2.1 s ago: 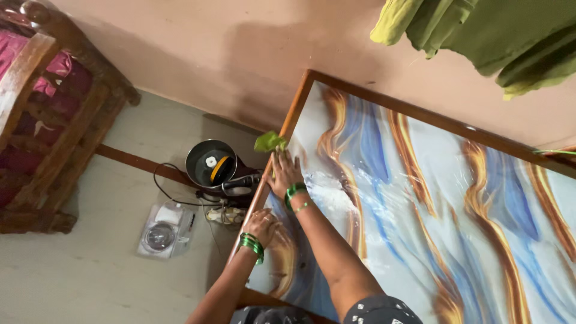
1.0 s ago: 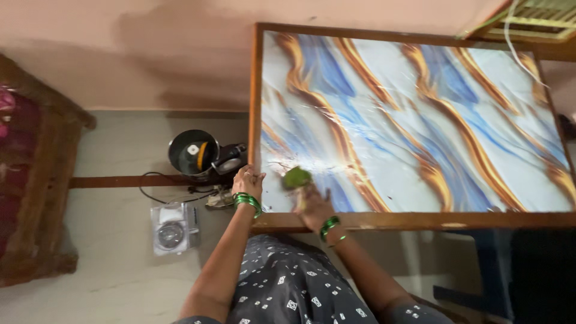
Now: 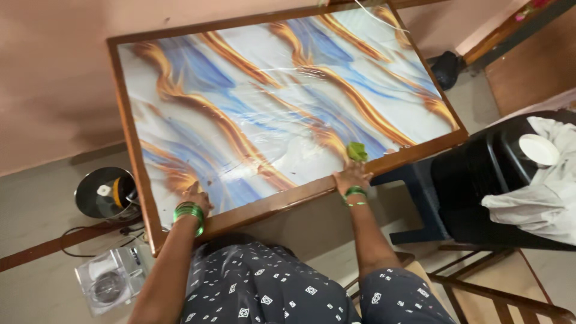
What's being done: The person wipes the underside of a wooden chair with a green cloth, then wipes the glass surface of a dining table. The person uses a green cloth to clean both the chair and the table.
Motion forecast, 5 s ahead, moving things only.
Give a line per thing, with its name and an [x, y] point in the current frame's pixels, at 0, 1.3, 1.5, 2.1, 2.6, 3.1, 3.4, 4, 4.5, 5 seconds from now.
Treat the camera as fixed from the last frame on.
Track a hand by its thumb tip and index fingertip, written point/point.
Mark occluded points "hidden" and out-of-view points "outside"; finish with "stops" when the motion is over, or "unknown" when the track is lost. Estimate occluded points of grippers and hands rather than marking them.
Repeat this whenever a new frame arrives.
green cloth: [357, 152] [364, 128] [398, 122] [374, 91] [396, 66] [269, 67] [333, 40] [383, 76] [388, 93] [380, 114]
left hand: [213, 204]/[208, 198] [252, 134]/[248, 130] [247, 133]/[243, 132] [275, 119]/[271, 121] [263, 107]/[257, 107] [263, 107]/[258, 108] [263, 106]/[259, 108] [260, 106]/[254, 106] [274, 113]/[268, 112] [281, 110]/[272, 109]
right hand: [334, 171]/[350, 159] [346, 149]/[364, 137] [371, 135]/[393, 129] [364, 111]/[374, 96] [375, 84]/[393, 74] [277, 92]/[275, 69] [326, 61]/[334, 48] [365, 95]/[383, 82] [380, 114]/[389, 103] [378, 136]/[389, 119]

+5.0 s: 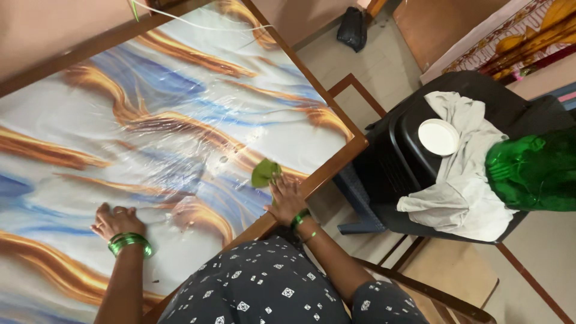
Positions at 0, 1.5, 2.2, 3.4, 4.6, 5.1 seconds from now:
green cloth: [265, 173] [330, 90] [124, 136] [69, 133] [182, 95] [290, 112]
left hand: [134, 207]/[121, 208] [136, 195]/[131, 197] [127, 174]/[121, 176] [126, 178]/[120, 180] [125, 176]/[120, 179] [122, 172]/[114, 174]
right hand: [269, 204]/[278, 175] [312, 112]/[324, 103] [145, 172]/[141, 145] [77, 125]/[68, 117] [191, 102]/[192, 82] [275, 122]/[296, 106]

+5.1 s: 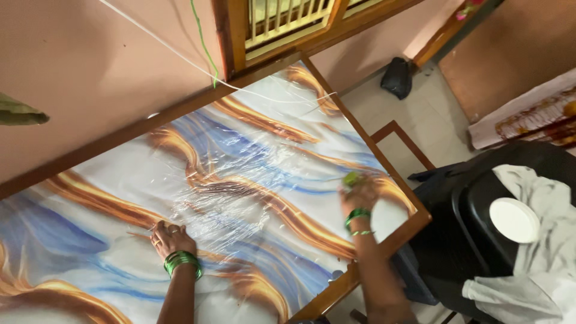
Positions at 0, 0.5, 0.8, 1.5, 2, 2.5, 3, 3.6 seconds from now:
green cloth: [353, 180] [288, 237] [313, 234] [353, 230] [273, 243] [267, 170] [271, 108] [31, 256]
left hand: [184, 227]/[176, 229] [191, 252]/[185, 250] [196, 266]/[189, 264] [194, 285]/[188, 279] [193, 292]/[186, 285] [151, 285]/[147, 284] [136, 279]/[129, 284] [131, 276]/[126, 281]
right hand: [337, 188]/[359, 174] [283, 255]/[288, 231] [299, 253]/[318, 234] [334, 241]/[353, 227] [278, 252]/[277, 235] [257, 195]/[269, 171] [249, 122]/[271, 107] [63, 275]/[42, 242]

